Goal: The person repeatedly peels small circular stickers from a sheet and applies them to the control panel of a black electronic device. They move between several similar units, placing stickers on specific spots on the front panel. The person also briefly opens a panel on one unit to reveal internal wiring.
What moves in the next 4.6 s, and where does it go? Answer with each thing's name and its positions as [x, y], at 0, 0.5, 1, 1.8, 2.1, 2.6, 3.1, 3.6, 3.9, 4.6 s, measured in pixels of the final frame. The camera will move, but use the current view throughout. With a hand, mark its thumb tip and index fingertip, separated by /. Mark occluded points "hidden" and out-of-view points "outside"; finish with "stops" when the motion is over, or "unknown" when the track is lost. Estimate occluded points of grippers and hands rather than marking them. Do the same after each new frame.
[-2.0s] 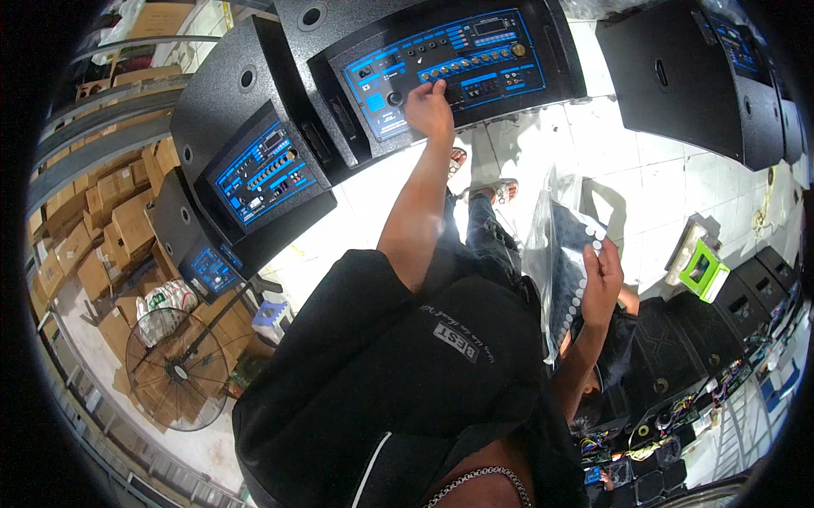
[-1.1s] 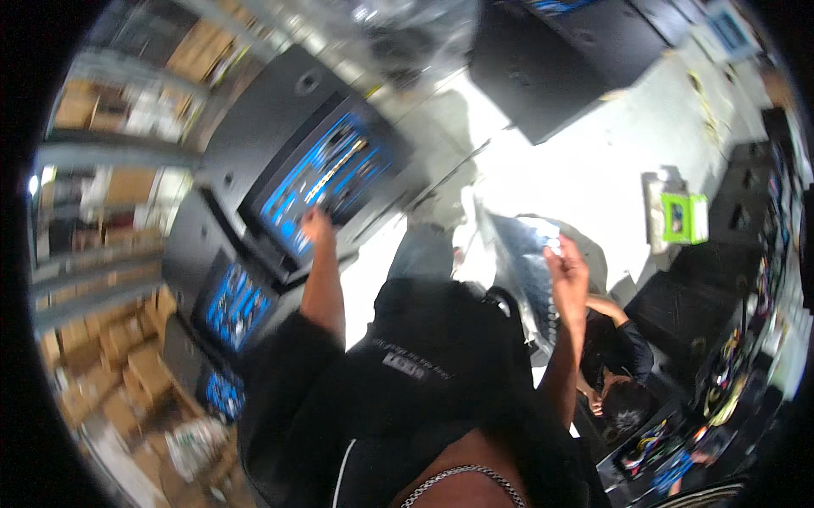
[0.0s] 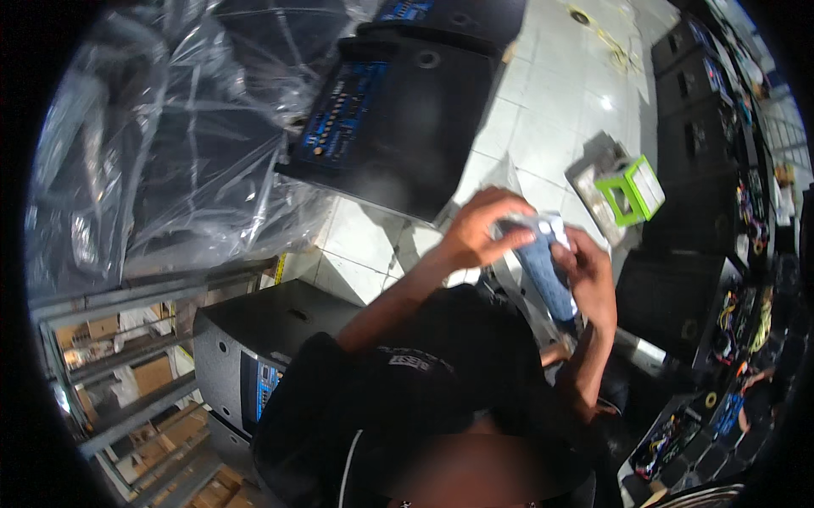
sheet of round stickers with clear plastic sleeve: [541, 264] [602, 143] [620, 121] [611, 129] [573, 140] [482, 209] [488, 344] [467, 352] [392, 272] [329, 213]
left hand: [529, 237]/[530, 216] [580, 106]/[571, 91] [607, 96]/[605, 78] [597, 100]/[595, 86] [563, 102]/[562, 90] [492, 149]/[485, 129] [517, 289]/[520, 278] [500, 312]/[505, 304] [426, 238]/[426, 224] [354, 186]/[351, 161]
right hand: [556, 250]/[552, 234] [596, 138]/[585, 116] [610, 111]/[599, 93] [602, 120]/[594, 99] [569, 127]/[567, 100] [498, 184]/[507, 147] [503, 313]/[524, 286] [485, 332]/[511, 312] [415, 268]/[444, 240] [352, 213]/[383, 190]

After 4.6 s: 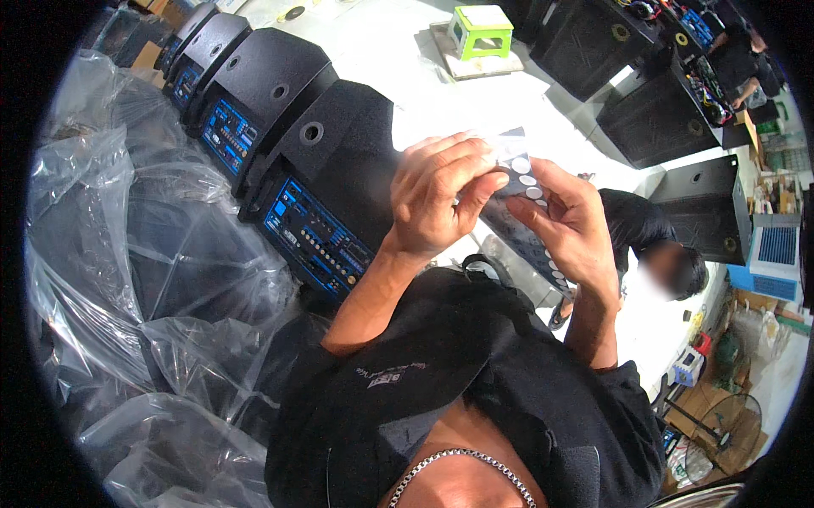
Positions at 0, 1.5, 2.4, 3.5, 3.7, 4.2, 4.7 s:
sheet of round stickers with clear plastic sleeve: [511, 221] [495, 224] [499, 234] [486, 215] [482, 212] stops
left hand: [505, 180]/[489, 165] [484, 187]/[474, 159] [488, 190]/[488, 172] [474, 178]/[467, 169] [473, 175]/[468, 168] [466, 170]/[462, 165] [482, 174]/[474, 165]
right hand: [512, 206]/[506, 166] [499, 218]/[492, 191] [500, 215]/[494, 194] [496, 216]/[490, 184] stops

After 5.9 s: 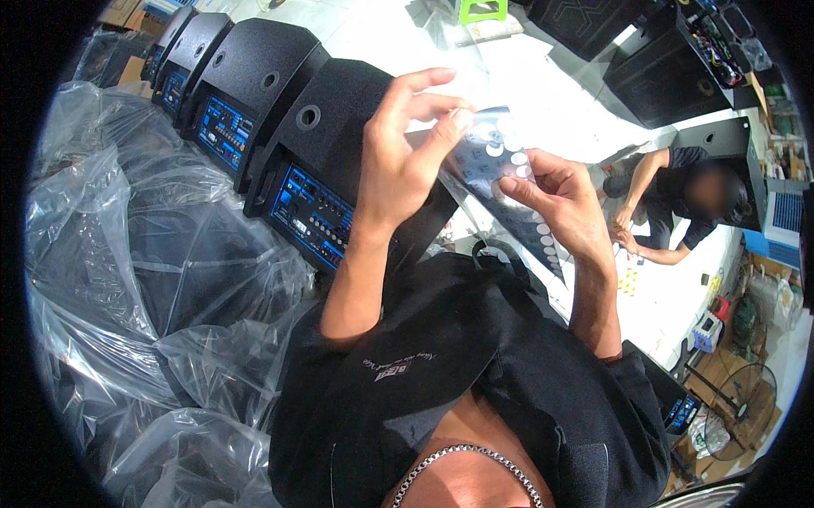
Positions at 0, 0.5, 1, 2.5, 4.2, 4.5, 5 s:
sheet of round stickers with clear plastic sleeve: [496, 184] [509, 205] [508, 212] [501, 209] [503, 141] [504, 126] [504, 130]
small round sticker: hidden hidden [506, 156] [494, 155] [324, 226] stops
left hand: [464, 117]/[453, 82] [495, 163]/[490, 147] [496, 157]/[494, 145] [491, 158]/[482, 145] [320, 226]/[321, 225] stops
right hand: [505, 186]/[495, 166] [505, 182]/[500, 167] [506, 176]/[500, 149] [497, 175]/[497, 149] [592, 142]/[596, 130] [594, 142]/[592, 123] [594, 142]/[591, 119]

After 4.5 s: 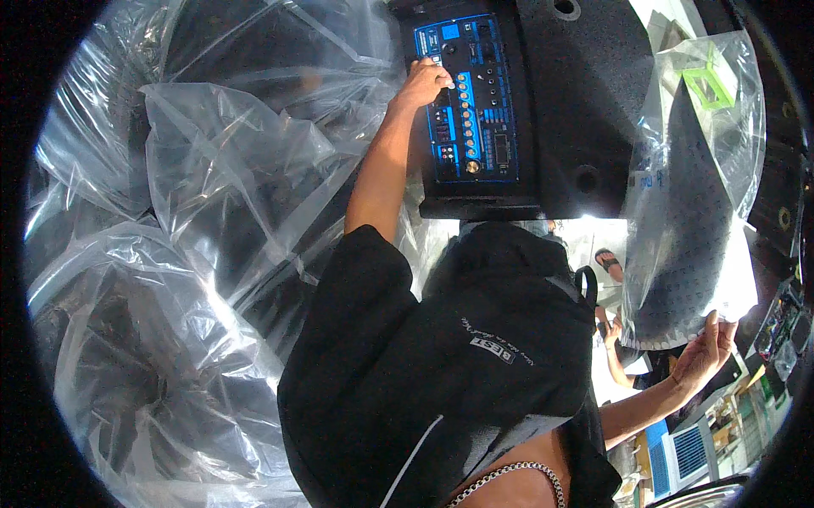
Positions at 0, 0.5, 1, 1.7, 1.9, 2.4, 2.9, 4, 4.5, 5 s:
sheet of round stickers with clear plastic sleeve: [689, 229] [685, 229] [679, 228] [676, 212] [685, 211] [729, 258] [781, 256] hidden hidden hidden
left hand: [451, 83]/[449, 81] [449, 80]/[448, 79] [449, 81]/[446, 75] [443, 75]/[433, 68] [464, 49]/[454, 45] [754, 291]/[782, 251] [784, 253]/[782, 230] unknown
right hand: [713, 318]/[724, 309] [712, 316]/[725, 306] [711, 318]/[725, 307] [711, 309]/[724, 300] [710, 313]/[720, 310] [735, 288]/[743, 275] [769, 290]/[777, 268] unknown

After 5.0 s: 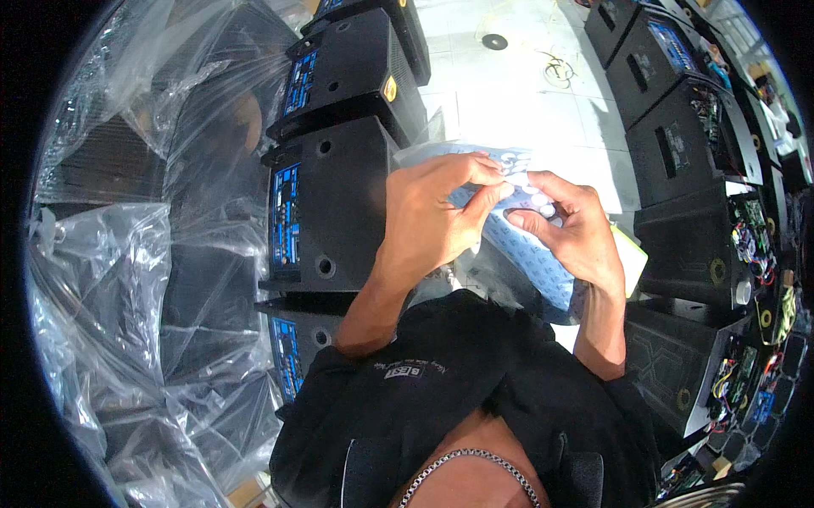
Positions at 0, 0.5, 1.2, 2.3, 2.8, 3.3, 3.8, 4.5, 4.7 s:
sheet of round stickers with clear plastic sleeve: [521, 241] [445, 213] [452, 206] [503, 216] [517, 228] [518, 226] [513, 228] [502, 219] [502, 220]
small round sticker: hidden [438, 161] [446, 161] [299, 211] hidden hidden hidden hidden hidden
left hand: [503, 187]/[495, 177] [433, 161]/[422, 151] [443, 161]/[431, 153] [292, 211]/[299, 211] [290, 224]/[292, 224] [293, 217]/[294, 216] [299, 216]/[300, 215] stops
right hand: [509, 222]/[511, 185] [444, 198]/[451, 159] [459, 196]/[464, 156] [535, 186]/[534, 168] [551, 203]/[567, 178] [541, 211]/[555, 186] [532, 214]/[543, 186] [518, 216]/[531, 191] [518, 217]/[530, 192]

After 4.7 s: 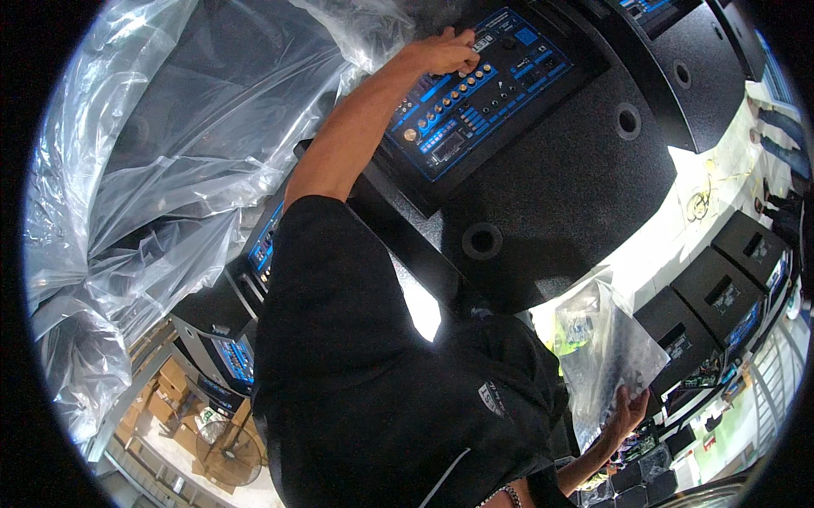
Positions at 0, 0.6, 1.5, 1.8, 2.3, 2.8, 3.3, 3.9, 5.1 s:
sheet of round stickers with clear plastic sleeve: [613, 361] [607, 359] [606, 366] [616, 346] [651, 329] [694, 360] [724, 321] [783, 241] hidden
left hand: [464, 72]/[466, 69] [460, 72]/[466, 67] [445, 71]/[456, 42] [438, 71]/[451, 43] [541, 105]/[538, 85] [705, 345]/[726, 326] [731, 292]/[730, 283] [791, 211]/[790, 202] unknown
right hand: [624, 389]/[640, 378] [620, 388]/[637, 377] [613, 382]/[626, 373] [613, 370]/[629, 363] [643, 355]/[653, 344] [692, 362]/[702, 350] [724, 339]/[730, 326] [778, 262]/[780, 248] unknown

